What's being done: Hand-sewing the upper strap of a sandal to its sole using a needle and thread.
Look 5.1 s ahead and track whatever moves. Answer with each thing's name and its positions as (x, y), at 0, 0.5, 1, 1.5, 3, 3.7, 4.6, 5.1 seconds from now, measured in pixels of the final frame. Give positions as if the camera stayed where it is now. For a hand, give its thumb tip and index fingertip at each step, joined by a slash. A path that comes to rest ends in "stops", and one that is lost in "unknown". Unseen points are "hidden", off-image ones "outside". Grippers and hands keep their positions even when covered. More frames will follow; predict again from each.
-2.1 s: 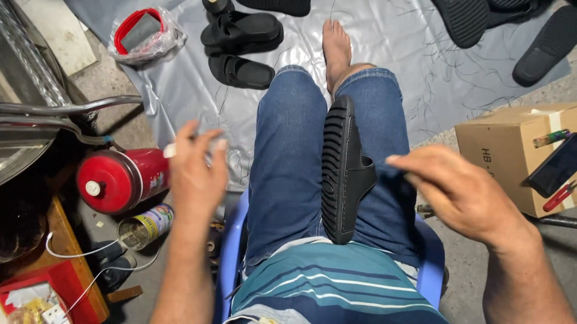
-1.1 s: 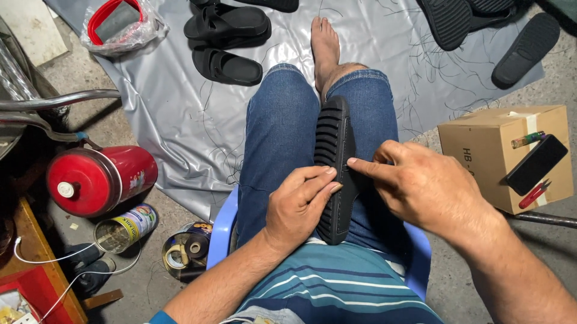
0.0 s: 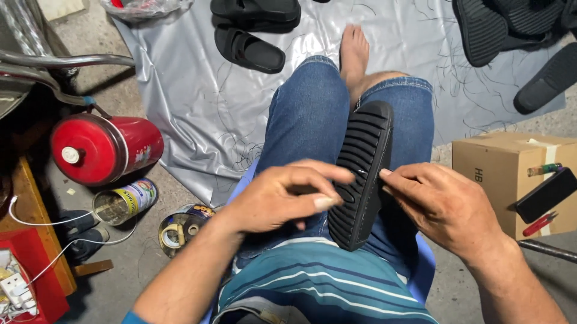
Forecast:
metal sewing needle with thread: (362, 172) (390, 169) (419, 166) (385, 201) (455, 64) (374, 171) (372, 169) (359, 169)
left hand: (330, 202)/(336, 202) (350, 191)/(378, 167) (385, 203)/(393, 159) (368, 188)/(375, 180) (340, 190)/(359, 167) (356, 200)/(352, 173) (359, 198)/(358, 178) (365, 197)/(365, 180)
right hand: (392, 192)/(383, 173) (389, 197)/(380, 176) (459, 201)/(428, 164) (386, 201)/(379, 197) (418, 91)/(417, 96) (410, 193)/(381, 169) (403, 192)/(377, 167) (387, 178)/(383, 169)

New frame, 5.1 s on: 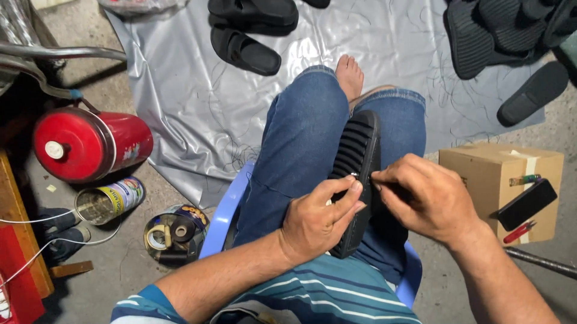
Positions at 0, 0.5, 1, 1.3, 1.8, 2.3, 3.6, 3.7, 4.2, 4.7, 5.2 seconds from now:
black slide sandal: (357, 182) (359, 197) (361, 192) (360, 194) (364, 199) (362, 197) (358, 200) (356, 197) stops
metal sewing needle with thread: (355, 175) (362, 184) (376, 183) (384, 182) (409, 199) (375, 200) (390, 199) (386, 195) (384, 192) (381, 189) (379, 185)
left hand: (360, 202)/(361, 186) (316, 212)/(323, 211) (347, 197)/(370, 174) (342, 199)/(379, 174) (372, 193)/(378, 187) (357, 213)/(364, 207) (329, 202)/(340, 177) (325, 201)/(335, 183) (324, 287)/(343, 268) (329, 200)/(353, 178) (253, 142)/(254, 127)
right hand: (382, 185)/(378, 176) (394, 207)/(381, 189) (390, 203)/(380, 184) (423, 218)/(394, 178) (401, 220)/(400, 170) (388, 208)/(388, 195) (396, 209)/(395, 185) (397, 204)/(397, 193) (380, 175)/(378, 169) (381, 177)/(382, 174) (417, 215)/(387, 185)

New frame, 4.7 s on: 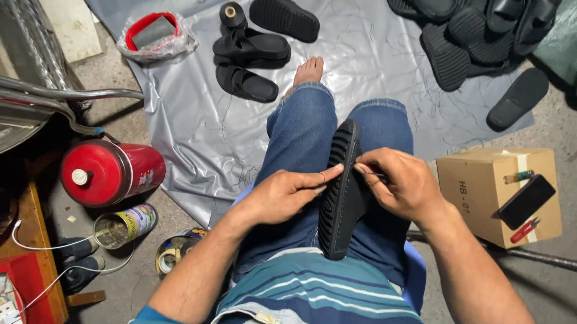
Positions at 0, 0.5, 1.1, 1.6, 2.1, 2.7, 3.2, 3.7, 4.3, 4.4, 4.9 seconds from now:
black slide sandal: (341, 189) (342, 186) (342, 187) (341, 183) (340, 180) (343, 182) (346, 187) (350, 190) stops
metal sewing needle with thread: (363, 179) (360, 176) (351, 174) (345, 172) (338, 169) (345, 172) (364, 173) (383, 175) (360, 188) (364, 191) (516, 116)
left hand: (317, 192)/(337, 172) (249, 147)/(249, 134) (342, 192)/(338, 177) (344, 190)/(340, 178) (345, 191)/(342, 177) (334, 186)/(342, 177) (322, 187)/(361, 162) (366, 198)/(372, 168) (347, 195)/(353, 190) (348, 195)/(353, 191) (336, 188)/(339, 161)
right hand: (360, 168)/(361, 164) (397, 199)/(366, 174) (384, 190)/(355, 171) (379, 193)/(356, 169) (358, 178)/(357, 169) (372, 195)/(361, 172) (387, 205)/(364, 173) (420, 201)/(389, 169) (371, 193)/(372, 185) (370, 198)/(374, 191) (485, 137)/(473, 139)

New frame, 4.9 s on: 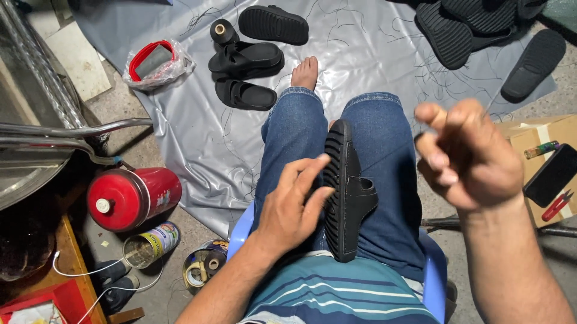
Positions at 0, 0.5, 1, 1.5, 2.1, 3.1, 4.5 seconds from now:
metal sewing needle with thread: (494, 97) (441, 56) (390, 118) (349, 167) (352, 169) (348, 166) hidden
left hand: (328, 192)/(328, 164) (338, 222)/(338, 179) (281, 178)/(295, 176) (342, 197)/(333, 172) (343, 195)/(336, 173) (347, 195)/(341, 175) (320, 187)/(356, 155)
right hand: (467, 123)/(453, 127) (420, 70)/(407, 77) (446, 80)/(445, 91) (379, 186)/(353, 161) (389, 180)/(356, 165) (366, 171)/(355, 161) (400, 188)/(369, 161)

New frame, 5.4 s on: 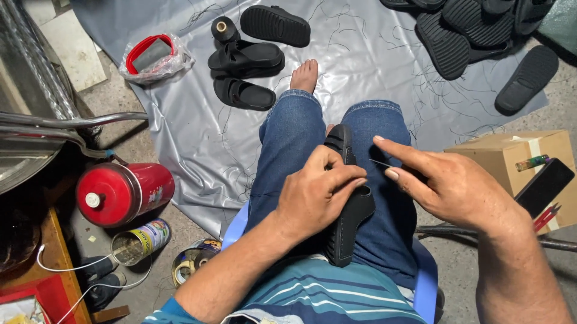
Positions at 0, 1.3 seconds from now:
metal sewing needle with thread: (381, 163) (439, 107)
left hand: (364, 185)/(363, 167) (324, 239)/(337, 240)
right hand: (395, 180)/(379, 142) (408, 133)/(401, 137)

